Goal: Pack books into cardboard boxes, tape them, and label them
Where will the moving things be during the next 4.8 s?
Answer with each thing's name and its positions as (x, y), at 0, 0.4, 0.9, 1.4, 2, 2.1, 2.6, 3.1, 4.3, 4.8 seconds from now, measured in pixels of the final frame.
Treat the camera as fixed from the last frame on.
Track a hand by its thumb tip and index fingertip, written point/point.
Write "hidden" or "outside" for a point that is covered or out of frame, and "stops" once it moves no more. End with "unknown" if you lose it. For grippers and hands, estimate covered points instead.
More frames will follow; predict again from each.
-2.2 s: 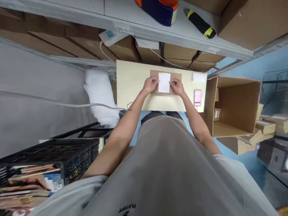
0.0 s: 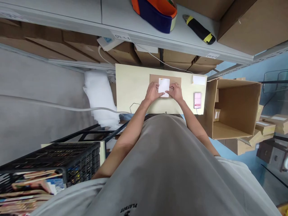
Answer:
small brown cardboard box: (165, 86) (165, 86) (165, 86) (165, 86) (165, 86) (165, 86) (165, 86) (165, 86) (175, 117) (222, 110)
white shipping label: (164, 86) (164, 87) (164, 88) (164, 87) (163, 87) (163, 87) (163, 88) (163, 88) (177, 110) (227, 103)
left hand: (163, 94)/(159, 87) (161, 87)/(159, 87) (161, 80)/(158, 84) (165, 91)/(164, 81) (161, 94)/(158, 82) (162, 91)/(159, 82) (161, 94)/(160, 87) (163, 99)/(157, 91) (164, 117)/(162, 112) (207, 113)/(205, 106)
right hand: (166, 91)/(169, 89) (166, 84)/(168, 89) (168, 80)/(169, 84) (165, 89)/(165, 81) (164, 92)/(165, 82) (164, 92)/(165, 82) (164, 91)/(163, 82) (169, 100)/(167, 92) (183, 123)/(189, 113) (228, 123)/(230, 115)

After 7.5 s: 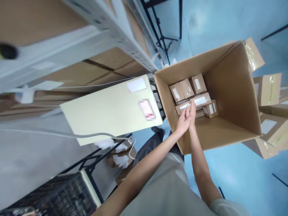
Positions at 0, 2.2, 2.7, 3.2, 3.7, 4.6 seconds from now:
left hand: (192, 115)/(190, 107) (184, 110)/(186, 107) (111, 155)/(117, 148) outside/(44, 210) outside outside

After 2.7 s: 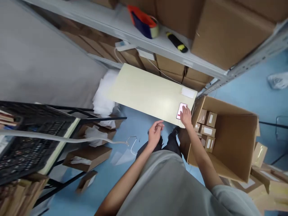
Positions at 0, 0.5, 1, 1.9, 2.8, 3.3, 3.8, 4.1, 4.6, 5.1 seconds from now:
left hand: (161, 123)/(163, 122) (66, 136)/(75, 129) outside outside outside outside outside outside outside outside/(0, 120)
right hand: (181, 111)/(181, 107) (155, 109)/(161, 103) (24, 117)/(33, 111) outside outside outside outside outside outside outside/(23, 129)

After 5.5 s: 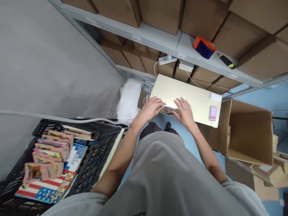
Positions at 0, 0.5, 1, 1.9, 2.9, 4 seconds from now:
white and pink 'Beautiful' book: (168, 110) (184, 93) (178, 95) (192, 82) (190, 82) (189, 81)
left hand: (165, 108)/(167, 108) (175, 95)/(176, 96) (173, 98)/(175, 100) (190, 85)/(186, 89) (184, 82)/(182, 86) (184, 82)/(181, 86)
right hand: (173, 111)/(172, 102) (190, 99)/(189, 99) (186, 100)/(188, 102) (196, 90)/(194, 88) (194, 86)/(194, 88) (198, 83)/(193, 87)

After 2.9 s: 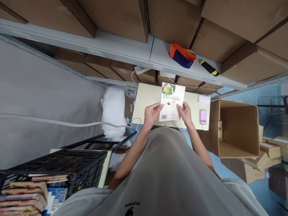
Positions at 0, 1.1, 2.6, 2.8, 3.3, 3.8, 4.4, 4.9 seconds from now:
white and pink 'Beautiful' book: (171, 102) (170, 105) (173, 101) (170, 106) (177, 105) (177, 103) (150, 108) (146, 96)
left hand: (165, 104)/(164, 104) (164, 106)/(163, 106) (156, 96)/(159, 102) (157, 98)/(159, 102) (183, 117)/(191, 109) (176, 114)/(179, 106) (143, 110)/(144, 107) (144, 102)/(144, 97)
right hand: (178, 104)/(179, 102) (180, 105)/(176, 105) (180, 106)/(178, 108) (181, 106)/(177, 105) (168, 108)/(169, 101) (169, 108)/(168, 109) (156, 108)/(158, 107) (153, 99)/(154, 99)

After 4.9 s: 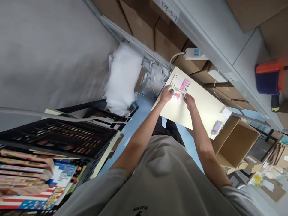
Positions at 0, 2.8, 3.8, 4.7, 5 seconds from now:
white foam wrap sheet: hidden (150, 78) (126, 72) (152, 87) (181, 100)
left hand: (173, 93)/(174, 87) (150, 86)/(148, 86) (120, 82)/(118, 81) (160, 99)/(157, 99) (190, 113)/(189, 108)
right hand: (184, 94)/(185, 94) (168, 95)/(168, 99) (163, 88)/(165, 94) (160, 105)/(165, 91) (194, 112)/(191, 112)

